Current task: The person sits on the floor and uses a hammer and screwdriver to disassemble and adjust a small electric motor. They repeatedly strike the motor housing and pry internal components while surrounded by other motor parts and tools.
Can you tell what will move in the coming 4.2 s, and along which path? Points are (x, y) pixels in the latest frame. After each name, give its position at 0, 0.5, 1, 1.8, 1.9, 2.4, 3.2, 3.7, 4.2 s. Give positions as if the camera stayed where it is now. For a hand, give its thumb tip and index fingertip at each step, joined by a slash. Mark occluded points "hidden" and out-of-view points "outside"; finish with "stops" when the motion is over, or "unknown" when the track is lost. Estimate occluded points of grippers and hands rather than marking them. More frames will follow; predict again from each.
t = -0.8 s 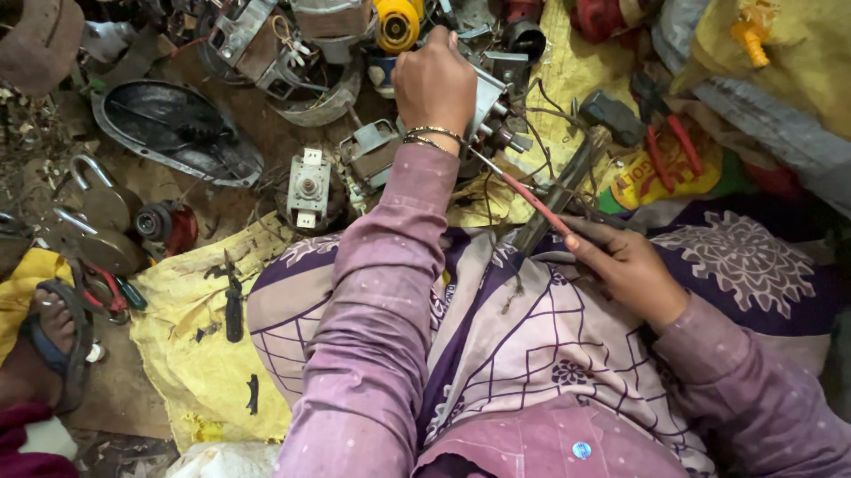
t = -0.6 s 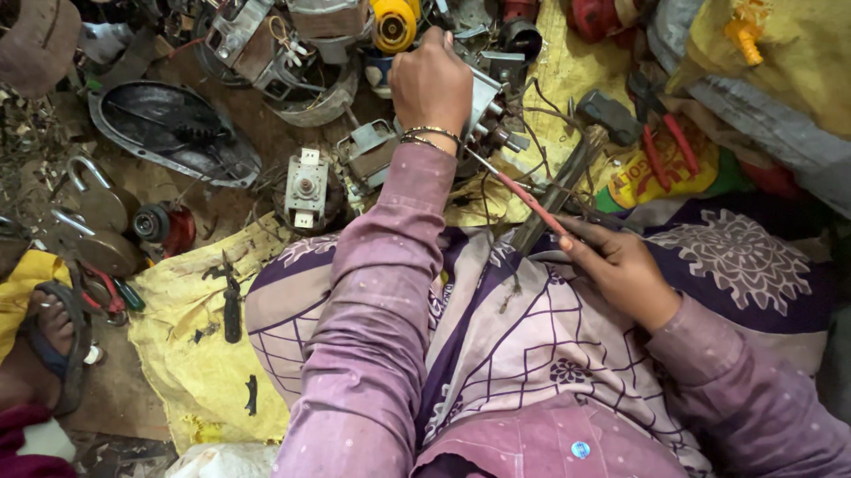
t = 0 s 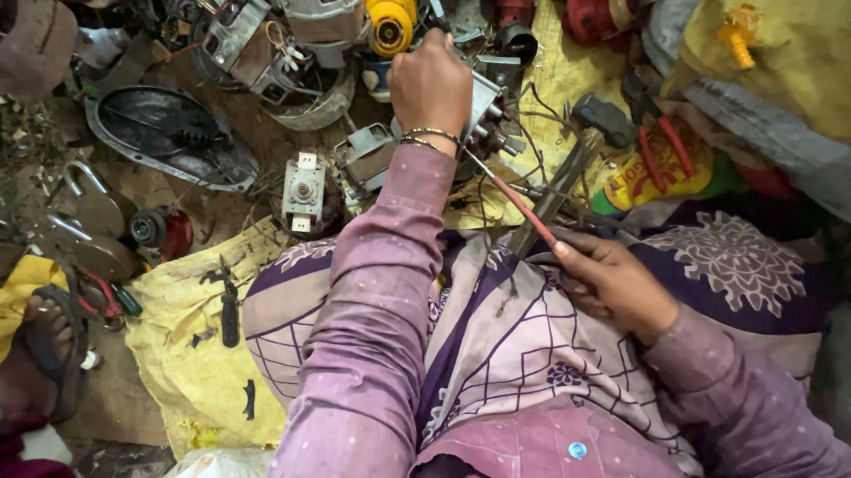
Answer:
long red-handled screwdriver: (527, 212) (530, 207) (529, 206) (554, 202) (553, 201) (546, 199) (534, 199) (543, 129) (516, 109)
right hand: (563, 252)/(541, 241) (556, 253)/(562, 222) (552, 254)/(557, 219) (599, 234)/(614, 214) (624, 222)/(614, 211) (591, 232)/(596, 212) (548, 213)/(571, 210) (499, 159)/(502, 153) (480, 144)/(484, 142)

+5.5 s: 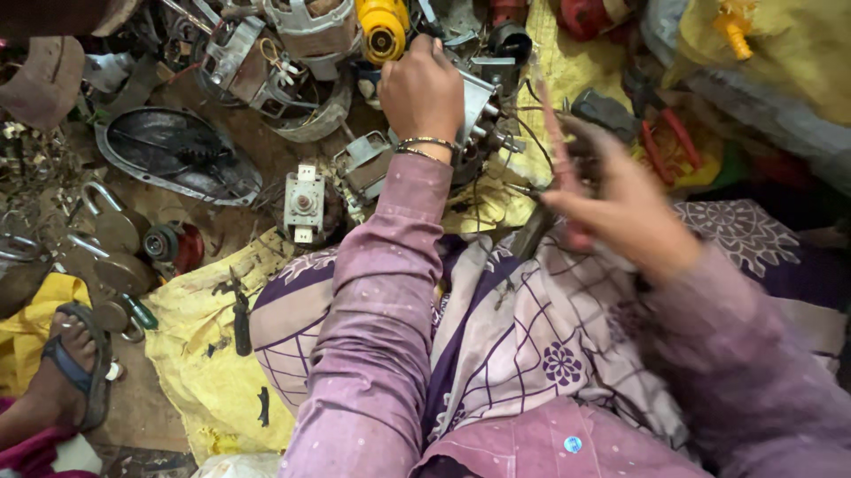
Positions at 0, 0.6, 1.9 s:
long red-handled screwdriver: (558, 153) (552, 211) (549, 210)
right hand: (547, 203)/(567, 122) (598, 259)/(592, 222) (593, 256)/(590, 220)

